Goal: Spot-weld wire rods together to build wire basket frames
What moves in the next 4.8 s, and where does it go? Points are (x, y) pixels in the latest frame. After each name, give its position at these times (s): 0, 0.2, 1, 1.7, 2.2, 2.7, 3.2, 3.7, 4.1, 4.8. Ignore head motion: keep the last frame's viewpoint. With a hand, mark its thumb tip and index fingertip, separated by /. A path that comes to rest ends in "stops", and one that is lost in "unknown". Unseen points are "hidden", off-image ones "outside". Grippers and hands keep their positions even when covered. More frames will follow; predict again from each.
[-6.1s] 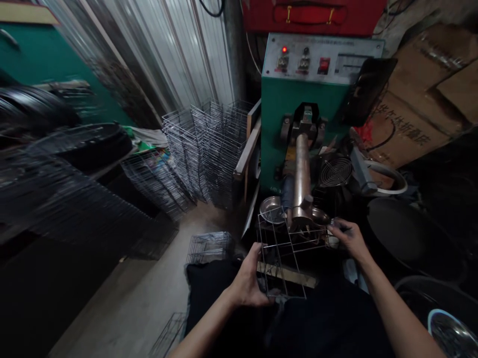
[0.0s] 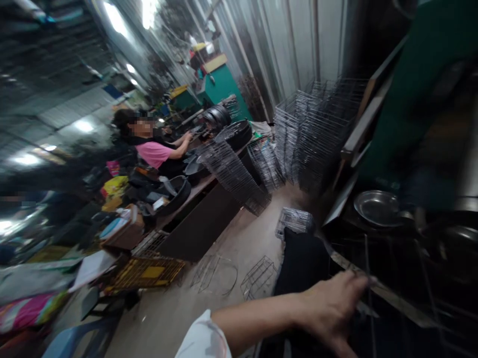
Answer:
wire basket frame with arched handle: (415, 293) (402, 272) (394, 247) (403, 246) (405, 244) (405, 244) (403, 236) (404, 231) (402, 225) (417, 231)
left hand: outside/(368, 275) (370, 328)/(364, 253) (364, 285)/(366, 236) (368, 282)/(368, 230) (371, 280)/(368, 227) (371, 280)/(370, 226) (372, 271)/(364, 219) (371, 261)/(367, 213) (374, 258)/(371, 211) (380, 258)/(377, 212)

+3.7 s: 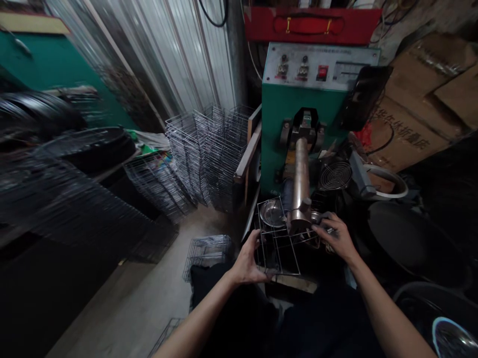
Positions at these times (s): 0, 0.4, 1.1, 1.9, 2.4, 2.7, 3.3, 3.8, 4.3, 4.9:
wire basket frame with arched handle: (285, 238) (284, 234) (291, 236) outside outside outside outside outside (307, 356) outside
right hand: (313, 227)/(320, 234) (312, 225)/(320, 233) (328, 216)/(332, 226) (335, 254)/(323, 245) (305, 262)/(297, 258) (326, 259)/(315, 251) (315, 258)/(306, 252) (306, 245)/(299, 244) (304, 240)/(299, 241) (303, 240)/(300, 244)

